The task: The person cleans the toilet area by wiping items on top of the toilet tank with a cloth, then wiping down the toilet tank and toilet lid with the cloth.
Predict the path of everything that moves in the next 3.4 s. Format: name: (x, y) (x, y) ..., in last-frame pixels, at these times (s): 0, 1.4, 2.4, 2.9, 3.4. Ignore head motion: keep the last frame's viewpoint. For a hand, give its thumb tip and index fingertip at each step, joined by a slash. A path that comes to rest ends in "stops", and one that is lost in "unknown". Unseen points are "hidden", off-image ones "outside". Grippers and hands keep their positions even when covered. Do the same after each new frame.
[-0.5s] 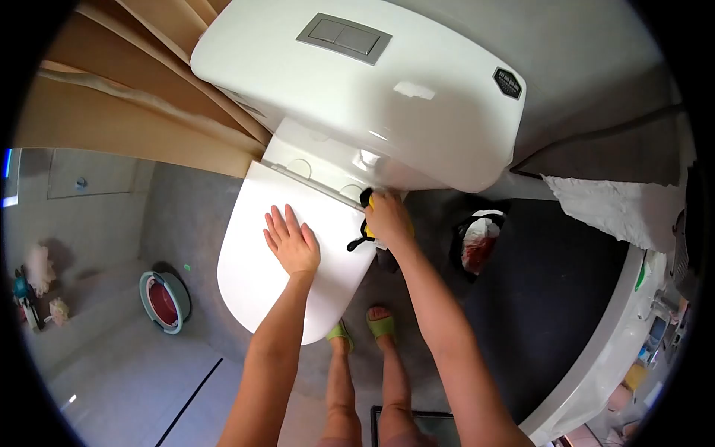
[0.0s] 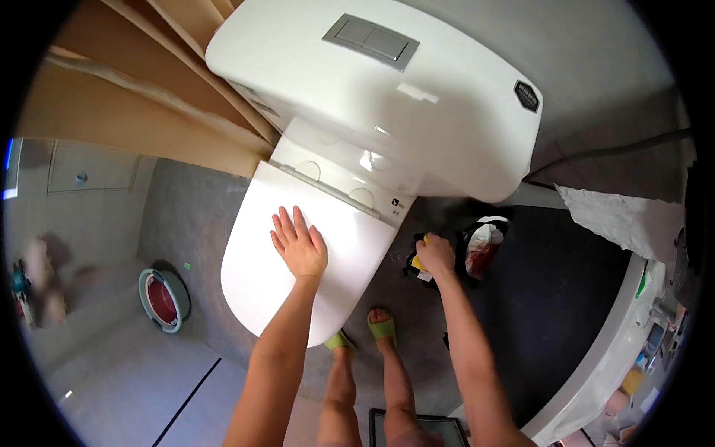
dark gray and yellow cloth: (422, 261) (363, 259) (279, 320) (314, 254) (311, 231)
right hand: (418, 237)/(425, 234) (397, 231)/(391, 208) (279, 331)/(270, 318) (306, 257)/(302, 238) (310, 226)/(294, 215)

